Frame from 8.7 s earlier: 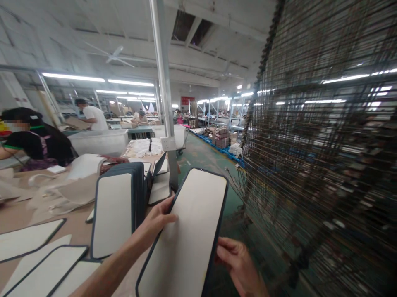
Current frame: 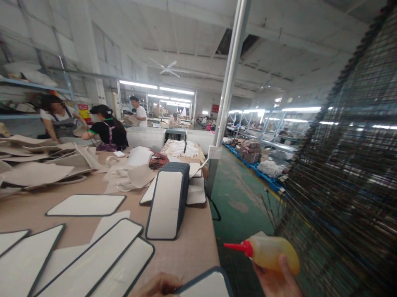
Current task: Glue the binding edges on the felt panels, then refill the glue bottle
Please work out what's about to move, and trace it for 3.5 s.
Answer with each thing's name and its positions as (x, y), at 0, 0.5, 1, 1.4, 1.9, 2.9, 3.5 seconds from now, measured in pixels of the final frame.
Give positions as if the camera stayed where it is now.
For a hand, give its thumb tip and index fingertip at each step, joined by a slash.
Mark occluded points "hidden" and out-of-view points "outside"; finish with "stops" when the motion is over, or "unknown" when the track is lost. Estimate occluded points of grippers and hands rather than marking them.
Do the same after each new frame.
white felt panel with dark binding: hidden hidden (185, 289) outside outside outside outside
yellow glue bottle with red nozzle: (270, 252) (278, 251) (280, 241) (281, 231) (272, 231) (292, 232) (277, 238)
right hand: (283, 253)/(274, 245) (293, 253)/(283, 244) unknown

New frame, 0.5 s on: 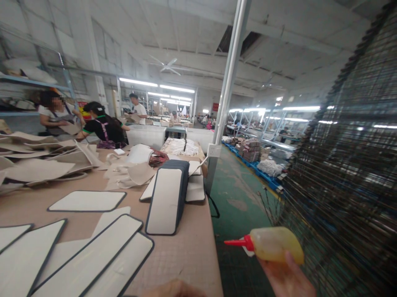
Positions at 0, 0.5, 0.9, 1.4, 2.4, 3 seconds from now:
white felt panel with dark binding: hidden (182, 278) (166, 290) (150, 293) outside (142, 296)
yellow glue bottle with red nozzle: (273, 245) (274, 235) (276, 226) (267, 226) (285, 226) (271, 231)

